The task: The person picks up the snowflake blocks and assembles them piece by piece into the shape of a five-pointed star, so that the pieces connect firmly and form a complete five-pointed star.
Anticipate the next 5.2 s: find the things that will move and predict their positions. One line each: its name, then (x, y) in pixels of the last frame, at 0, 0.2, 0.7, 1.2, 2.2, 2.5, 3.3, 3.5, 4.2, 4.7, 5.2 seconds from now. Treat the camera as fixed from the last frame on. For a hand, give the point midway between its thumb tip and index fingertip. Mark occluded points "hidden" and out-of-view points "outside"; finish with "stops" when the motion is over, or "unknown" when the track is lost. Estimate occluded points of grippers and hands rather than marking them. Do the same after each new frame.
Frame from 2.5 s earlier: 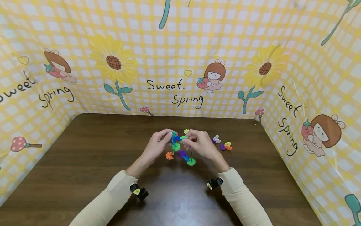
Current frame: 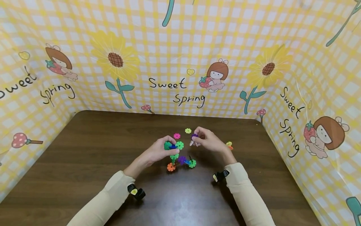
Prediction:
multicolored snowflake block star assembly: (178, 158) (177, 157) (175, 157) (175, 156) (168, 168) (166, 168) (168, 168) (169, 168) (177, 165) (179, 163) (182, 161)
light green snowflake block: (180, 145) (179, 146) (178, 146) (177, 145) (168, 158) (167, 158) (166, 157) (167, 156) (172, 154) (173, 154) (176, 152)
purple and white snowflake block cluster: (193, 139) (190, 139) (187, 140) (185, 140) (177, 150) (174, 150) (173, 146) (173, 145) (174, 144) stops
yellow snowflake block: (188, 131) (188, 131) (188, 131) (188, 131) hidden hidden (190, 135) (190, 138) (185, 145) stops
left hand: (171, 146) (171, 146) (171, 146) (171, 145) (170, 150) (168, 153) (169, 149) (169, 149) (171, 145) stops
right hand: (187, 138) (185, 138) (183, 139) (182, 139) (175, 131) (179, 131) (183, 136) (183, 138) (181, 144) stops

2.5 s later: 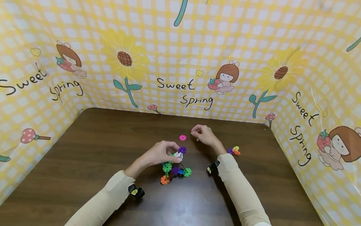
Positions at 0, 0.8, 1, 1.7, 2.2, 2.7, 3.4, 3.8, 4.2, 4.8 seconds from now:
multicolored snowflake block star assembly: (172, 170) (174, 171) (174, 170) (183, 168) (185, 166) (188, 164) stops
light green snowflake block: (174, 160) (172, 159) (173, 158) (178, 157) (180, 156) (183, 155) (182, 157) stops
purple and white snowflake block cluster: (181, 153) (180, 148) (179, 147) (181, 146) (181, 144) (181, 143) (178, 146) stops
yellow snowflake block: hidden (196, 137) (196, 140) (191, 147) (191, 151) (190, 149) (188, 149) stops
left hand: (175, 155) (175, 151) (176, 151) (178, 148) (177, 146) (178, 146) (181, 147) (180, 149) stops
right hand: (186, 132) (189, 137) (190, 140) (188, 146) (188, 150) (187, 148) (184, 147) (192, 144) (215, 138) (225, 146)

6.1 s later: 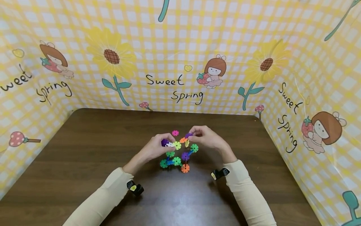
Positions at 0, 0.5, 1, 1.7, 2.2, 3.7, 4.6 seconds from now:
multicolored snowflake block star assembly: (179, 160) (178, 159) (180, 158) (179, 166) (176, 165) (178, 167) (181, 168)
light green snowflake block: (170, 154) (170, 153) (171, 153) (169, 163) (166, 162) (167, 163) (172, 162)
purple and white snowflake block cluster: (167, 143) (166, 142) (167, 143) (164, 158) (161, 158) (161, 159) (164, 157)
yellow snowflake block: (177, 145) (176, 144) (176, 144) (173, 154) (168, 154) (170, 154) (173, 152)
purple, orange and yellow snowflake block cluster: (186, 139) (185, 141) (184, 140) (179, 142) (173, 141) (177, 144) (177, 142)
pink snowflake block: (175, 133) (175, 133) (175, 133) (175, 133) (175, 133) (181, 142) (184, 148)
right hand: (183, 138) (182, 139) (181, 141) (173, 138) (171, 131) (175, 145) (177, 151)

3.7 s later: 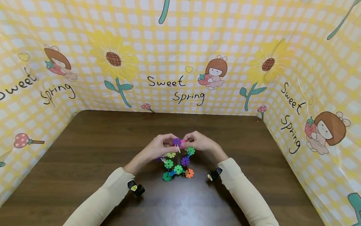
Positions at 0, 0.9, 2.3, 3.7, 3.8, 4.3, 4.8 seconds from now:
multicolored snowflake block star assembly: (179, 168) (182, 169) (183, 166) (184, 161) (184, 160) (183, 160) (186, 158)
light green snowflake block: (169, 164) (173, 163) (173, 160) (174, 158) (174, 157) (172, 156) (176, 154)
purple and white snowflake block cluster: (162, 159) (165, 158) (166, 155) hidden hidden hidden (171, 150)
yellow snowflake block: (171, 154) (174, 153) (174, 150) (175, 145) (174, 145) (176, 144) (178, 144)
purple, orange and yellow snowflake block cluster: (177, 144) (177, 142) (176, 139) (178, 138) (178, 138) (178, 138) (182, 135)
right hand: (176, 145) (178, 152) (189, 149) (190, 145) (190, 145) (190, 145) (193, 142)

